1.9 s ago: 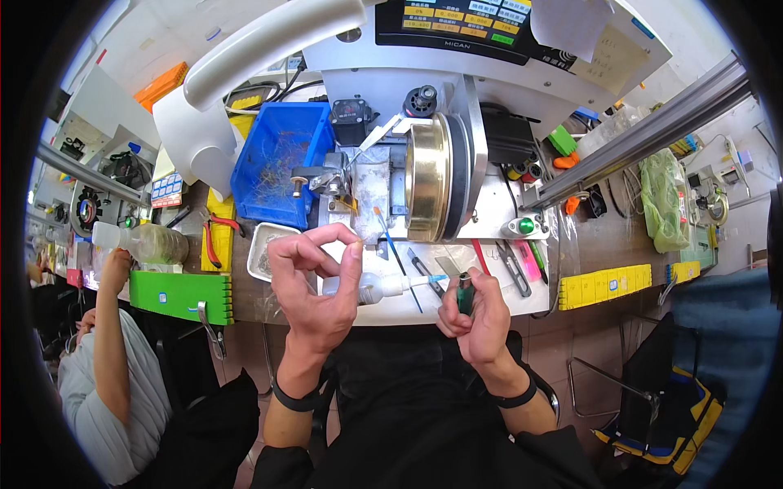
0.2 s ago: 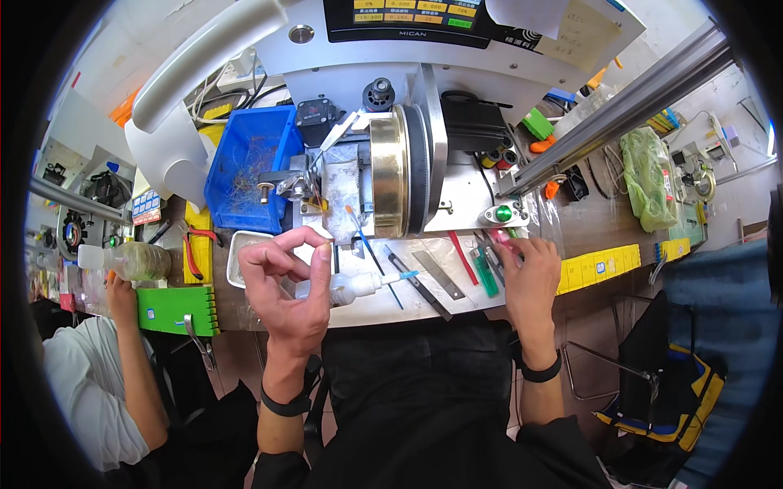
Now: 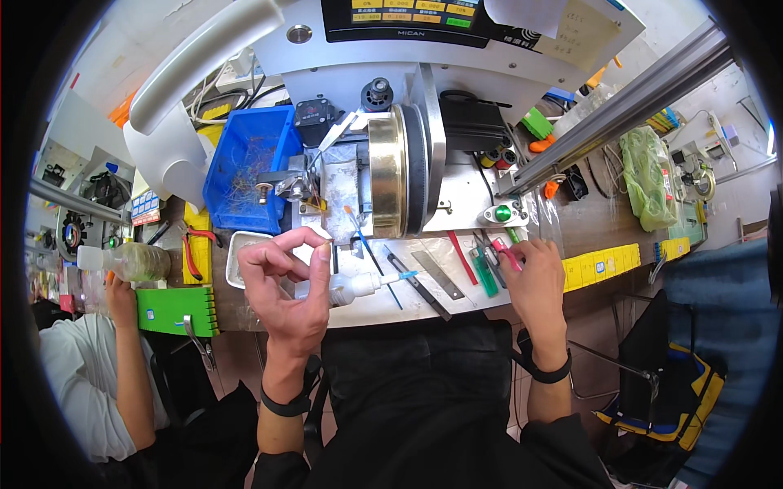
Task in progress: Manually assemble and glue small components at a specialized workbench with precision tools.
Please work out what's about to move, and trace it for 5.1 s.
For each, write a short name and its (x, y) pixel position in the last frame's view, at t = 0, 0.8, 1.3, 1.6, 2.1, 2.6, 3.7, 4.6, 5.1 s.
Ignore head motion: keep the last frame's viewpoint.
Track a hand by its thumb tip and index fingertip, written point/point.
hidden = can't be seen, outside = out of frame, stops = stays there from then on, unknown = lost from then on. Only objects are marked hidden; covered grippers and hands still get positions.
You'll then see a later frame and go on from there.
pink lighter: (507, 254) (454, 296) (441, 290) (468, 291) (508, 258) (505, 255) (505, 255) hidden hidden
white glue bottle with blue tip: (349, 287) (349, 287) (349, 287) (349, 287) (349, 287) (349, 287) (508, 301) (443, 252) (430, 255)
right hand: (507, 254)/(512, 252) (462, 265)/(447, 312) (448, 255)/(435, 312) (489, 256)/(456, 303) (507, 244)/(519, 235) (378, 312)/(350, 266) (492, 307)/(501, 278) (509, 247)/(446, 223) (479, 257)/(438, 229)

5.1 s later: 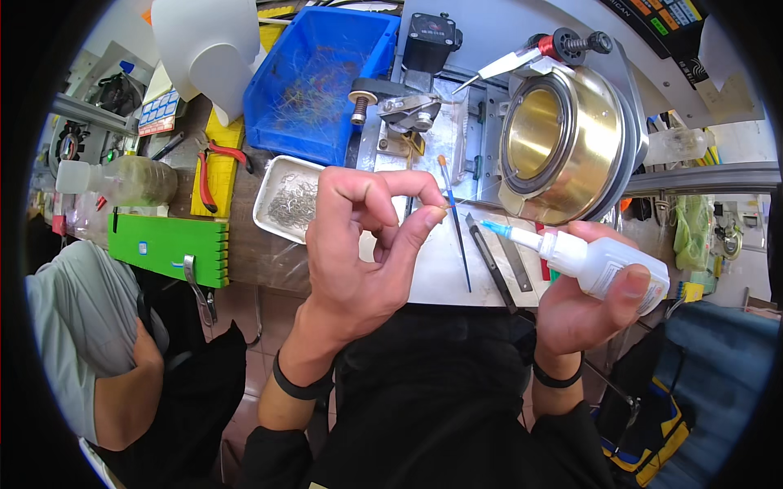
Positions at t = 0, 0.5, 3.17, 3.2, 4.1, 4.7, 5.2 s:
white glue bottle with blue tip: (595, 263) (584, 259) (581, 257) (581, 258) (605, 278) (746, 268) (735, 146)
tiny metal hook with thin line: (448, 209) (449, 207) (451, 207) (451, 207) (444, 214) (417, 202) (416, 195)
left hand: (433, 208)/(384, 208) (436, 211)/(385, 201) (431, 215)/(377, 205) (431, 215)/(377, 205) (428, 218)/(379, 217) (402, 205)/(355, 203) (398, 198)/(353, 195)
right hand: (642, 281)/(576, 225) (628, 277)/(564, 224) (635, 273)/(564, 226) (633, 272)/(563, 226) (629, 275)/(594, 253) (752, 274)/(740, 252) (727, 125)/(722, 146)

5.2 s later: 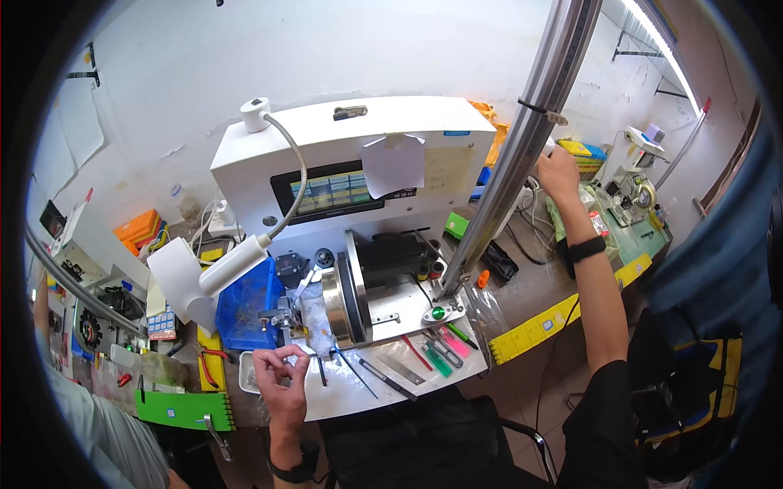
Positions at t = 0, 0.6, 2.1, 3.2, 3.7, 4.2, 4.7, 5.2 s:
dark metal utility knife: (388, 379) (388, 379) (388, 379) (355, 374) (338, 375) (336, 377) stops
right hand: (530, 142)/(547, 157) (501, 257)/(505, 257) (416, 381)/(420, 372) (373, 393)/(371, 357) (356, 378)/(338, 362) (356, 383)/(336, 366) (361, 388)/(335, 373) (359, 396)/(340, 378)

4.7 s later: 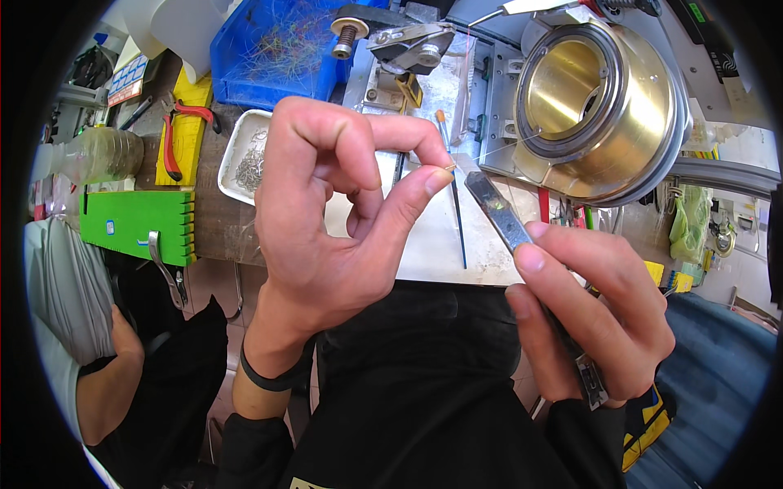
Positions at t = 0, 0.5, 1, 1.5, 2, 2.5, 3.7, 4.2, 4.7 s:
dark metal utility knife: (535, 279) (541, 290) (513, 248) stops
tiny metal hook with thin line: (454, 167) (462, 186) (444, 161) (536, 96) (545, 84) hidden hidden hidden (603, 401)
left hand: (424, 175)/(363, 165) (429, 192)/(365, 185) (423, 167)/(360, 164) (501, 89)/(504, 66) (527, 94)/(542, 65) (646, 287)/(685, 261) (681, 367)/(739, 346) (612, 382)/(632, 382) (596, 393)/(607, 369)
right hand: (524, 289)/(526, 253) (522, 311)/(538, 275) (526, 281)/(515, 242) (602, 157)/(597, 138) (562, 144)/(553, 124) (711, 263)/(702, 250) unknown

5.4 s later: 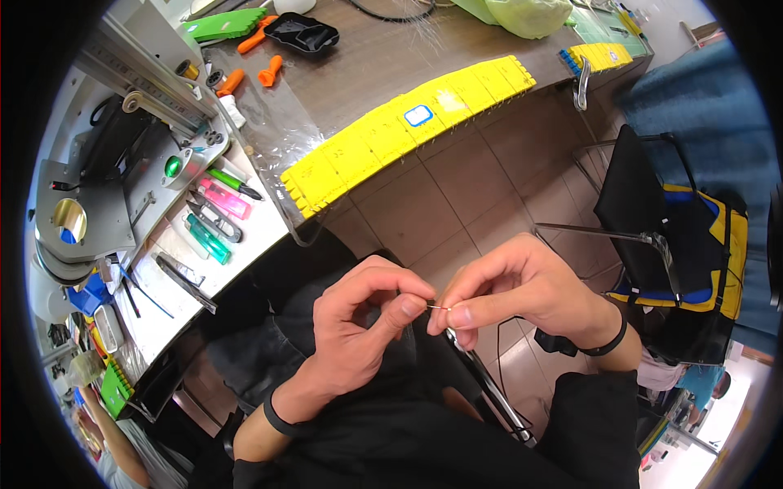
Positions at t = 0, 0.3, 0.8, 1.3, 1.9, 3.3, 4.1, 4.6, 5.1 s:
tiny metal hook with thin line: (437, 307) (418, 307) (397, 308) (381, 311) (382, 300) (375, 307) (450, 346) (430, 313) (462, 291)
left hand: (418, 303)/(423, 290) (412, 304)/(416, 290) (393, 304)/(398, 286) (378, 302)/(384, 291) (369, 307)/(379, 285) (363, 306)/(368, 293) (317, 310)/(342, 237) (349, 304)/(394, 304) (334, 300)/(365, 289)
right hand: (457, 315)/(440, 322) (444, 308)/(428, 316) (425, 307)/(410, 316) (405, 315)/(393, 322) (405, 311)/(388, 313) (397, 323)/(380, 310) (452, 357)/(446, 345) (450, 338)/(436, 321) (482, 313)/(472, 300)

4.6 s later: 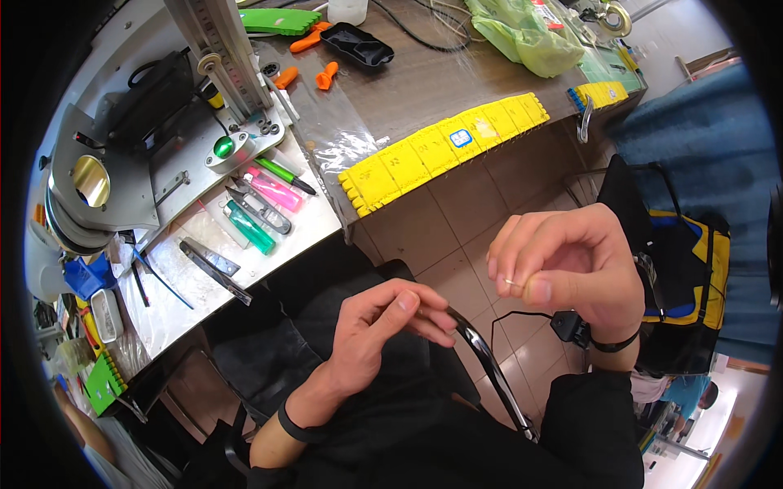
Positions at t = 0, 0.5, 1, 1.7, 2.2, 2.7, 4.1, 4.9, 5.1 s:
tiny metal hook with thin line: (514, 282) (528, 270) (530, 266) (430, 309) (428, 309) (428, 313) (428, 328) (418, 325) (419, 325)
left hand: (408, 294)/(441, 297) (388, 293)/(412, 284) (400, 306)/(407, 282) (409, 314)/(407, 303) (415, 314)/(403, 305) (417, 315)/(402, 310) (417, 332)/(419, 306) (402, 320)/(408, 310) (400, 317)/(410, 309)
right hand: (528, 301)/(519, 288) (544, 284)/(535, 277) (549, 275)/(540, 270) (452, 317)/(447, 303) unknown

